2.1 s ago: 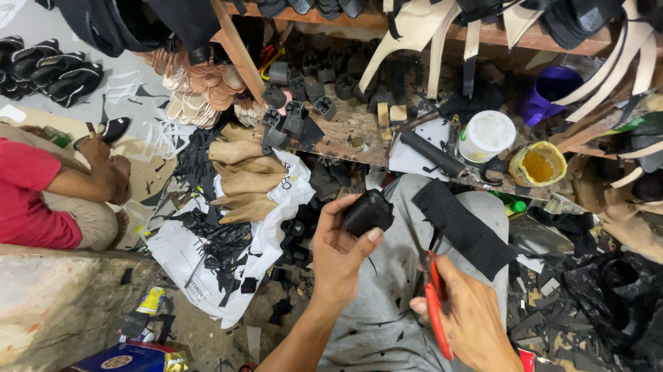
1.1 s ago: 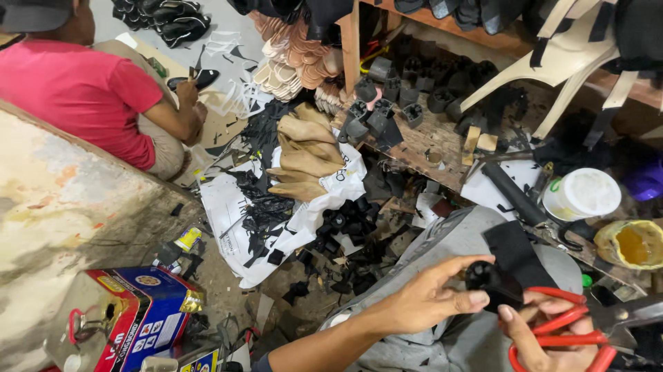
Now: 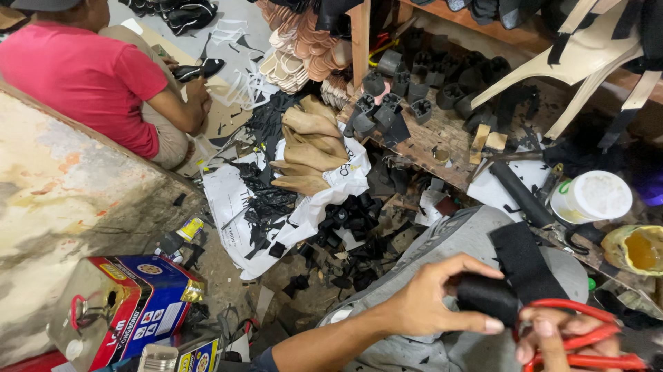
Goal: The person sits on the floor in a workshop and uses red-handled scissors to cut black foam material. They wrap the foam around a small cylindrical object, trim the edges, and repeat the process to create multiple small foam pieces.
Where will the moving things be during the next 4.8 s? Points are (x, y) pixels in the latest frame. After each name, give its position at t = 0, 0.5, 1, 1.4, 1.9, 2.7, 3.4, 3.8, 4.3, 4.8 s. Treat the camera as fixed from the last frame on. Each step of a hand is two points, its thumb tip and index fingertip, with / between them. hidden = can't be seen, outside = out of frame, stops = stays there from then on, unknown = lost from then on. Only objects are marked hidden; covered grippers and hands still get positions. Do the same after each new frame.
red-handled scissors: (596, 339) (591, 343) (520, 315) (484, 308) (491, 315) (490, 327) outside stops
black foam-wrapped heel block: (487, 299) (490, 296) (446, 232) (448, 239) (448, 233) (447, 225) (490, 269) (502, 257) (501, 256) (490, 265)
left hand: (488, 327)/(494, 280) (491, 316)/(500, 276) (419, 228)/(441, 211) (430, 239)/(446, 219) (451, 256)/(437, 216) (422, 214)/(446, 200) (469, 262)/(496, 243) (481, 264)/(499, 235) (482, 273)/(480, 233) (492, 296)/(494, 245)
right hand: (540, 319)/(570, 318) (525, 316)/(544, 317) (489, 323)/(491, 316) (445, 322)/(486, 291) (451, 330)/(488, 302) (460, 337)/(475, 347) (546, 282)/(502, 252) (541, 254)/(498, 234) (548, 247)/(497, 228) (529, 267)/(502, 231)

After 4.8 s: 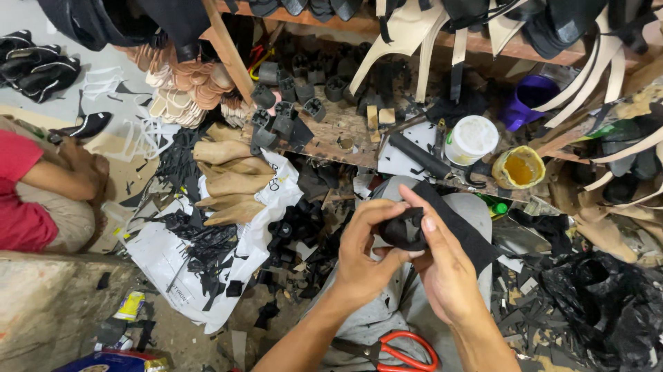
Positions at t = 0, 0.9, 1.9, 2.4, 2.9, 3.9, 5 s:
black foam-wrapped heel block: (404, 229) (406, 240) (407, 236) (409, 229) (406, 237) (407, 234) (344, 214)
left hand: (416, 255)/(400, 211) (419, 263)/(401, 229) (400, 229)/(399, 209) (395, 228)/(400, 213) (414, 253)/(411, 220) (396, 251)/(402, 207) (354, 213)/(344, 199)
right hand: (431, 219)/(406, 195) (427, 230)/(401, 213) (426, 231)/(398, 221) (414, 237)/(408, 204) (420, 226)/(410, 221) (410, 245)/(405, 223) (397, 231)/(394, 207)

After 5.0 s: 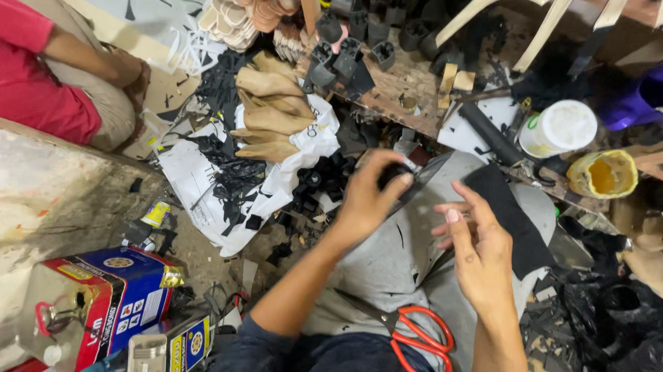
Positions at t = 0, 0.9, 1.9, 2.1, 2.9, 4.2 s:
black foam strip: (510, 219) (496, 205) (462, 180) (481, 216) (465, 237) (501, 207)
left hand: (406, 180)/(399, 163) (433, 202)/(437, 190) (457, 185)/(459, 174) (470, 222)/(472, 202) (448, 192)/(449, 203) (419, 117)/(417, 89)
right hand: (452, 212)/(454, 185) (501, 223)/(530, 195) (460, 242)/(430, 208) (517, 239)/(491, 206) (472, 252)/(464, 227) (529, 225)/(517, 196)

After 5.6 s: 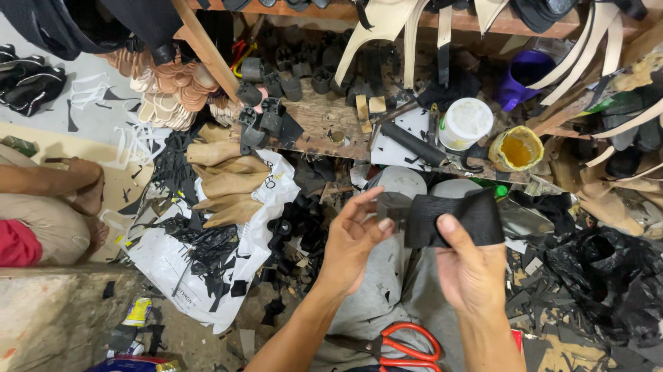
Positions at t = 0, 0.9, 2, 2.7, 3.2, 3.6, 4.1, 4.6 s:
black foam strip: (454, 220) (446, 223) (446, 229) (456, 226) (457, 230) (455, 230) (429, 221) (430, 225)
dark gray heel block: (393, 210) (386, 208) (390, 214) (405, 229) (400, 229) (406, 236) (392, 229) (391, 230)
left hand: (389, 224)/(381, 189) (390, 228)/(378, 187) (402, 227)/(385, 188) (394, 229)/(408, 207) (403, 243)/(393, 201) (401, 247)/(402, 218) (407, 245)/(397, 218) (397, 234)/(396, 212)
right hand: (443, 224)/(457, 191) (417, 222)/(440, 200) (410, 226)/(421, 223) (434, 214)/(449, 201) (421, 224)/(432, 213) (443, 226)/(453, 217) (419, 226)/(425, 215) (423, 227)/(431, 214)

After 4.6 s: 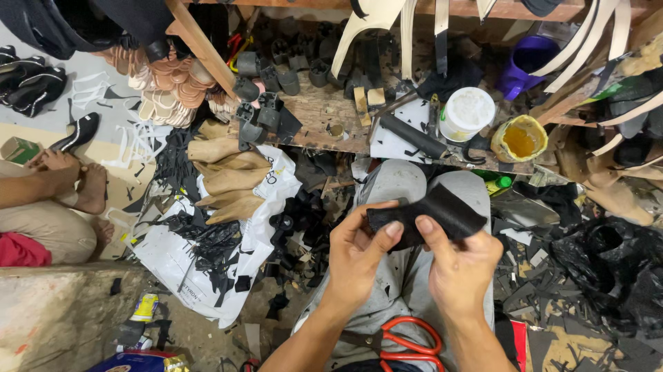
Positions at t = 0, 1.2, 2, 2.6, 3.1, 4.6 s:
black foam strip: (430, 219) (441, 253) (441, 227) (424, 233) (427, 221) (404, 204)
dark gray heel block: (387, 225) (390, 228) (393, 230) (382, 212) (399, 221) (387, 212)
left hand: (395, 229)/(395, 207) (400, 261)/(365, 199) (399, 249)/(341, 182) (387, 234)/(361, 192) (389, 235)/(389, 197) (359, 206)/(375, 185)
right hand: (422, 221)/(431, 207) (450, 244)/(460, 236) (418, 216)/(427, 204) (433, 230)/(441, 220) (422, 212)/(424, 200) (407, 203)/(408, 197)

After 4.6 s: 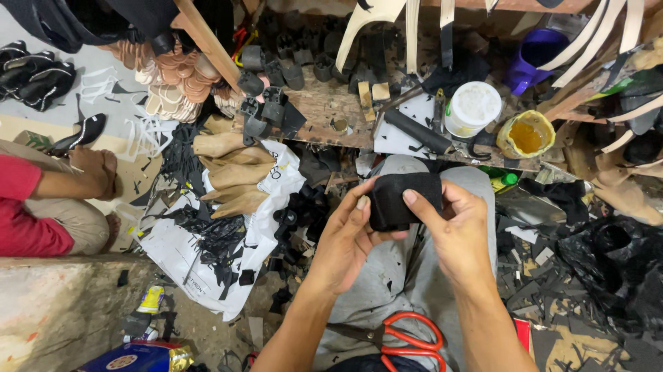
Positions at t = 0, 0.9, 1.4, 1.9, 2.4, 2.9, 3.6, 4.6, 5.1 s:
red-handled scissors: (390, 339) (393, 339) (470, 225) (467, 217) (433, 267) (417, 250) (421, 255) (396, 347) (396, 347)
black foam strip: (406, 199) (352, 178) (388, 194) (373, 208) (374, 187) (382, 190) (370, 204) (394, 218) (402, 219)
dark gray heel block: (390, 207) (348, 191) (369, 199) (377, 206) (356, 192) (362, 203) (365, 205) (392, 222) (400, 221)
left hand: (361, 201)/(378, 180) (328, 179)/(355, 174) (363, 207)/(360, 172) (366, 214)/(372, 175) (350, 211)/(352, 166) (375, 218)/(367, 179) (364, 211)/(364, 183) (400, 239)/(390, 194) (404, 238)/(400, 206)
right hand: (409, 198)/(410, 192) (419, 356)/(411, 332) (423, 264)/(444, 257) (403, 253)/(426, 242) (417, 301)/(442, 249) (392, 283)/(423, 244) (411, 271)/(420, 262) (415, 238)/(424, 230) (417, 228)/(446, 217)

